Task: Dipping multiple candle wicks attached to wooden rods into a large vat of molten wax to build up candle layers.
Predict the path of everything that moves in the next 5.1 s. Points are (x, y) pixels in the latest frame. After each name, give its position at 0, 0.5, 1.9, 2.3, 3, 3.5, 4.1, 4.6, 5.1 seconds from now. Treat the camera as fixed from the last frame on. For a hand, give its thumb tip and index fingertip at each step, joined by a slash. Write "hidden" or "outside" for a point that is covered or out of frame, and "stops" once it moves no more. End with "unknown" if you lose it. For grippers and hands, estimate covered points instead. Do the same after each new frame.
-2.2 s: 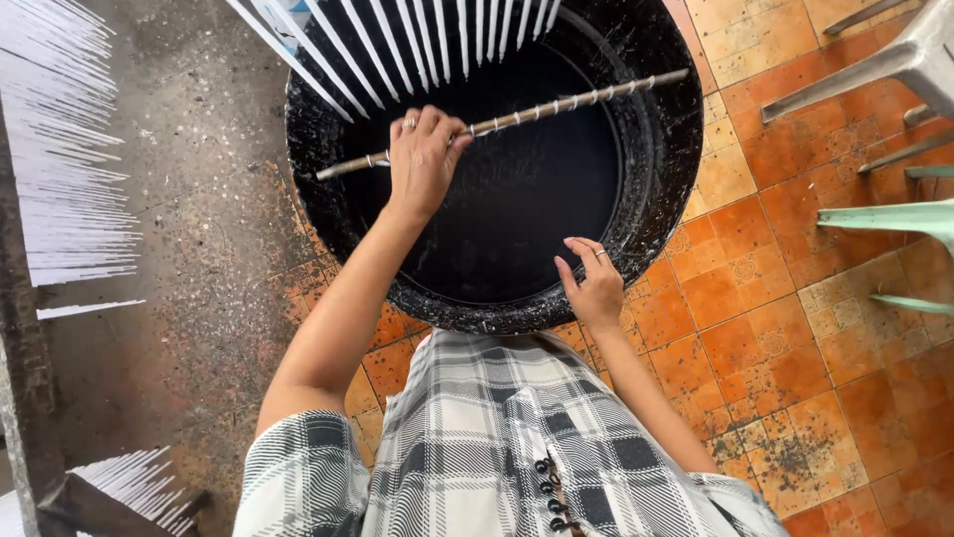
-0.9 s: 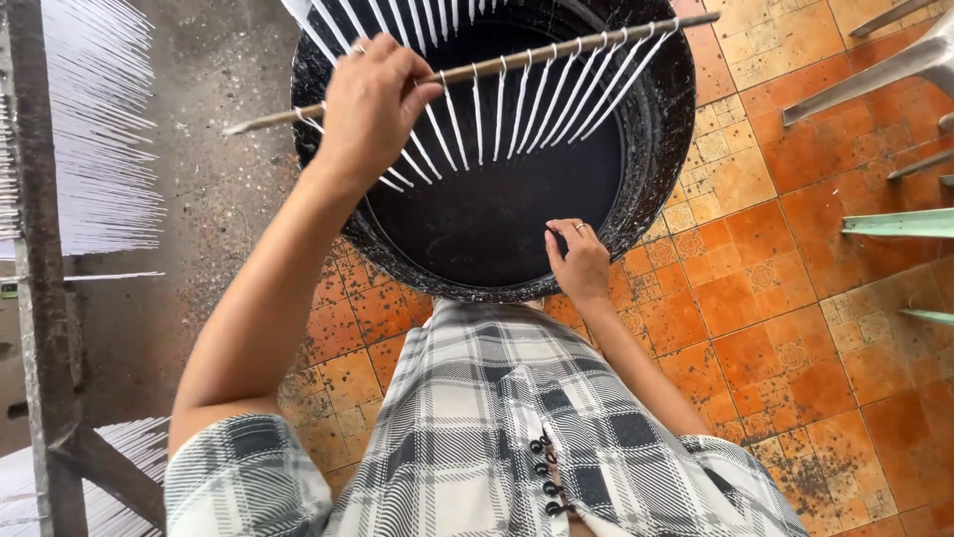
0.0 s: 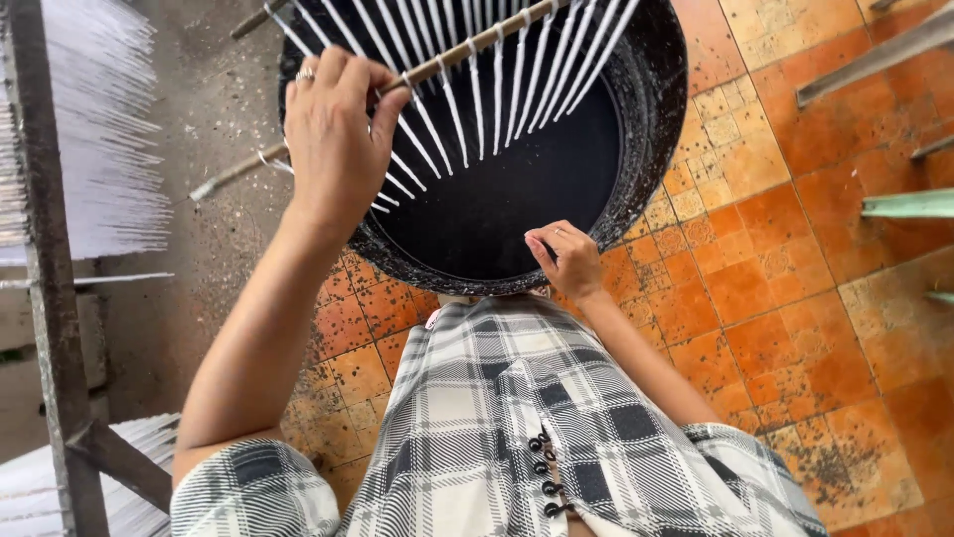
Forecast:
wooden rod with hanging white candle wicks: (444, 75) (495, 122) (401, 119) (406, 122) (456, 185) (467, 154) (472, 156) (461, 138) (407, 118)
left hand: (406, 88)/(385, 91) (468, 141)/(455, 142) (379, 117)/(350, 111) (272, 133)/(236, 100) (413, 244)/(406, 263) (399, 235)/(394, 259) (401, 234)/(394, 258) (419, 242)/(409, 263) (444, 255)/(423, 272)
right hand: (529, 238)/(530, 240) (530, 243)/(554, 262) (489, 93)/(469, 55) (489, 109)/(476, 91) (496, 182)/(499, 173) (501, 152)/(502, 143) (503, 157)/(502, 148) (497, 136)/(497, 125) (462, 118)/(456, 105)

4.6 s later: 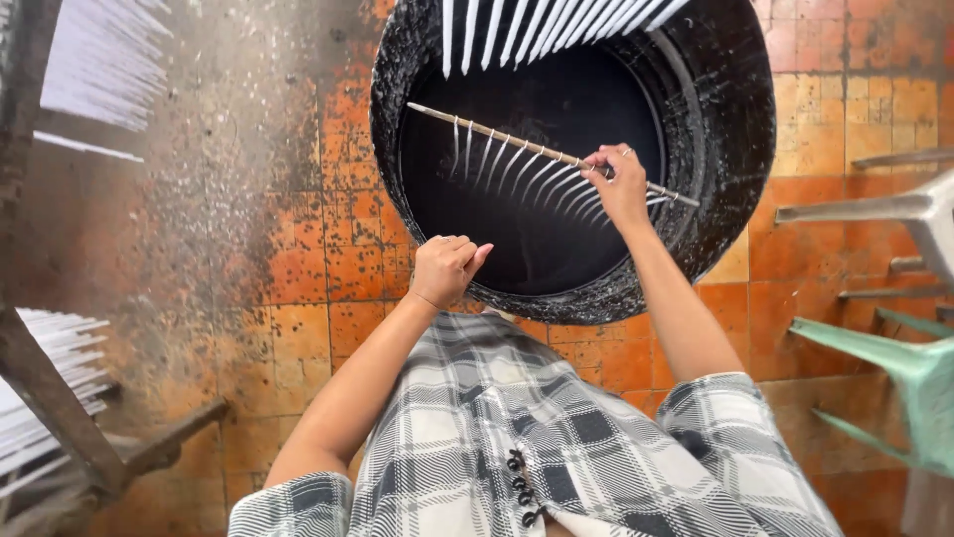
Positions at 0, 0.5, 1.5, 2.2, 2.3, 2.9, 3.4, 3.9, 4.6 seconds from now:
wooden rod with hanging white candle wicks: (549, 161) (554, 139) hidden (554, 125) (552, 130) (574, 173) (601, 156) (603, 138) (557, 108)
left hand: (489, 251)/(467, 266) (496, 267)/(466, 275) (479, 260)/(452, 271) (475, 294)/(469, 286) (476, 288)/(469, 274) (571, 170)/(556, 147) (607, 153)/(590, 134) (607, 138)/(596, 123) (549, 111)/(543, 105)
right hand: (583, 172)/(589, 163) (609, 163)/(614, 151) unknown

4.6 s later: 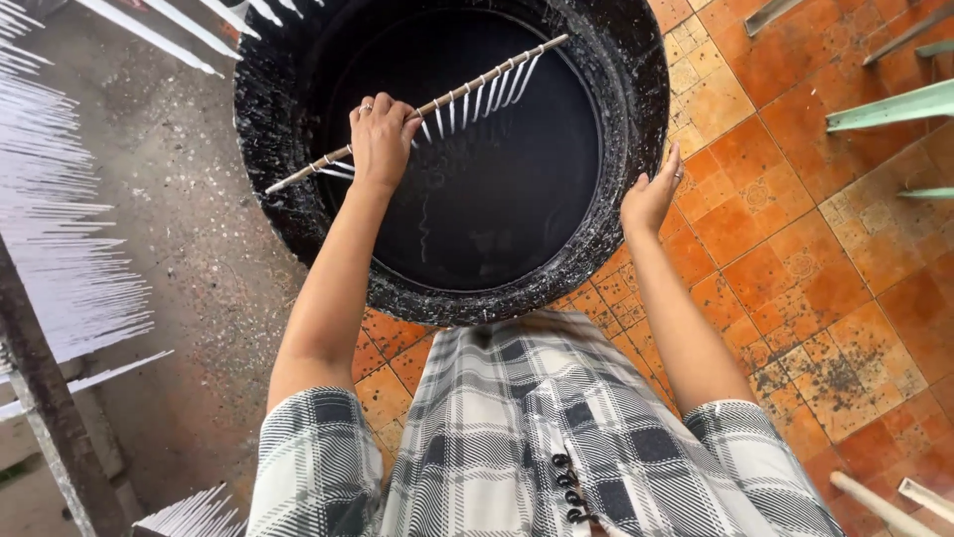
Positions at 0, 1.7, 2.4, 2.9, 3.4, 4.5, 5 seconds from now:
wooden rod with hanging white candle wicks: (423, 113) hidden hidden (386, 118) (392, 113) hidden hidden

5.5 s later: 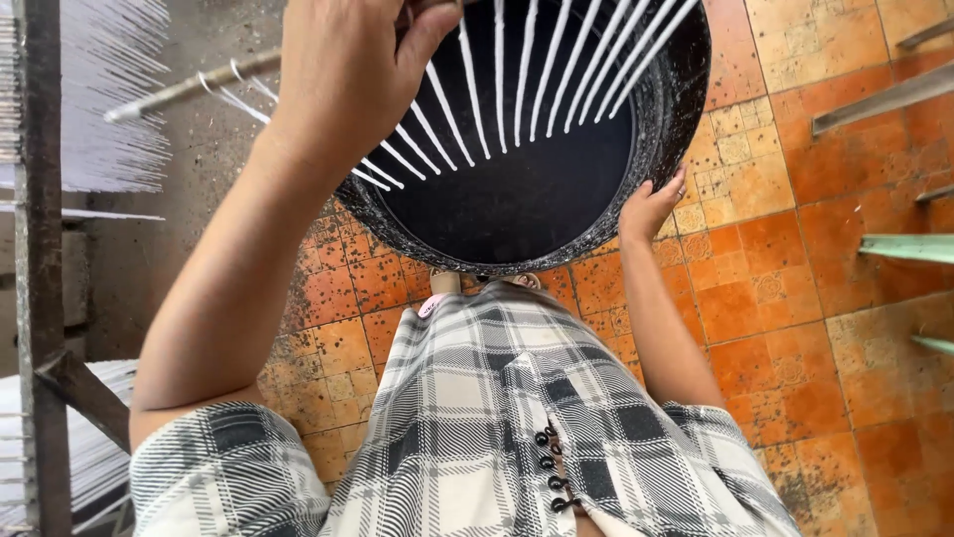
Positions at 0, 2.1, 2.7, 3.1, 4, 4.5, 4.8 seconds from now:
wooden rod with hanging white candle wicks: (462, 37) hidden hidden (438, 56) (475, 202) (473, 183) (473, 162)
right hand: (650, 183)/(686, 166) (649, 183)/(686, 161) (650, 188)/(685, 164) (650, 186)/(686, 164) (672, 179)/(682, 168) (667, 173)/(681, 164) (666, 173)/(680, 163)

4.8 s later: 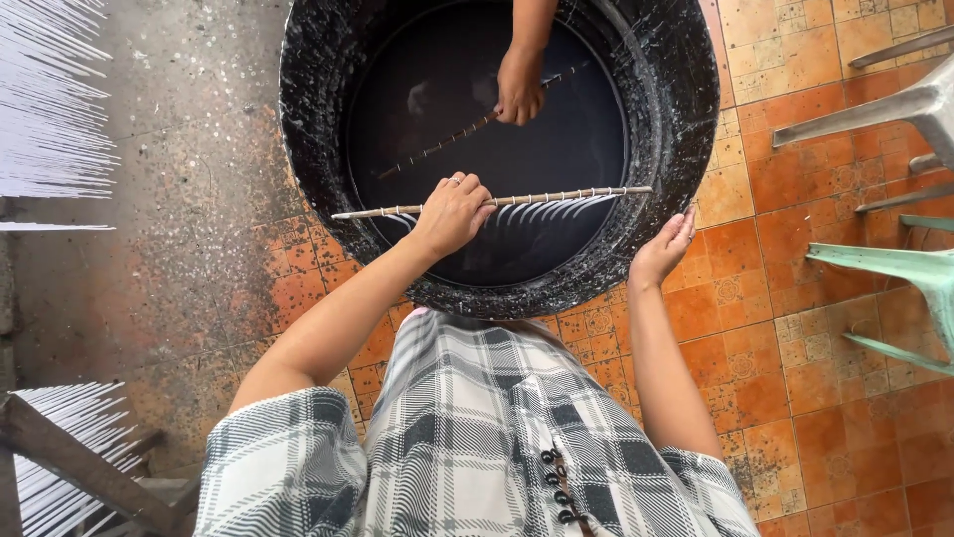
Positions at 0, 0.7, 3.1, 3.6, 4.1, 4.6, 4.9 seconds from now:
wooden rod with hanging white candle wicks: (495, 204) (480, 145) hidden hidden (515, 127) (501, 206) (497, 187)
left hand: (494, 208)/(484, 203) (480, 151)/(473, 145) unknown

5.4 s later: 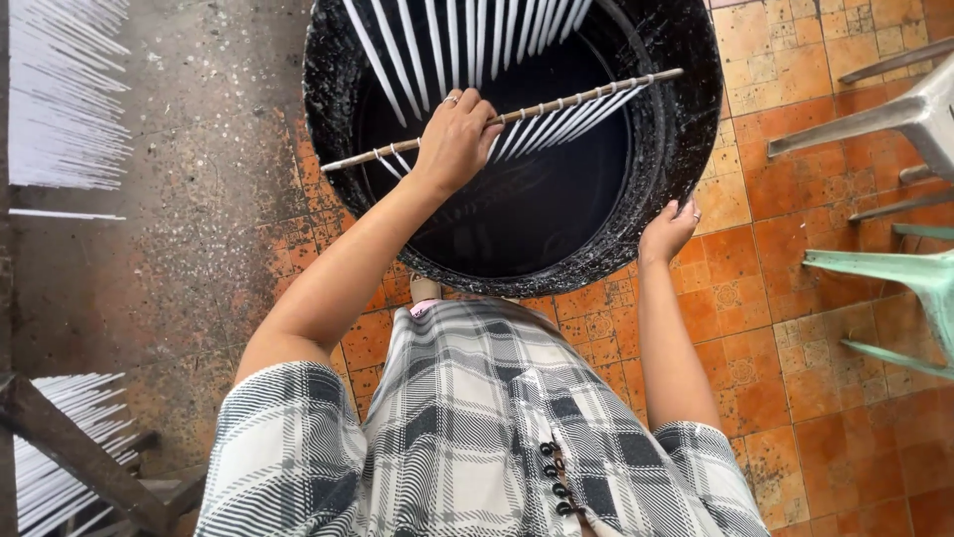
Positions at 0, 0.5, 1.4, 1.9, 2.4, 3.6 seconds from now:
wooden rod with hanging white candle wicks: (504, 122) (490, 143) (516, 66) (525, 71) (533, 75) (501, 128)
left hand: (501, 126)/(490, 122) (491, 150)/(481, 145) unknown
right hand: (677, 203)/(691, 197) (673, 205)/(685, 196) (636, 29)/outside unknown

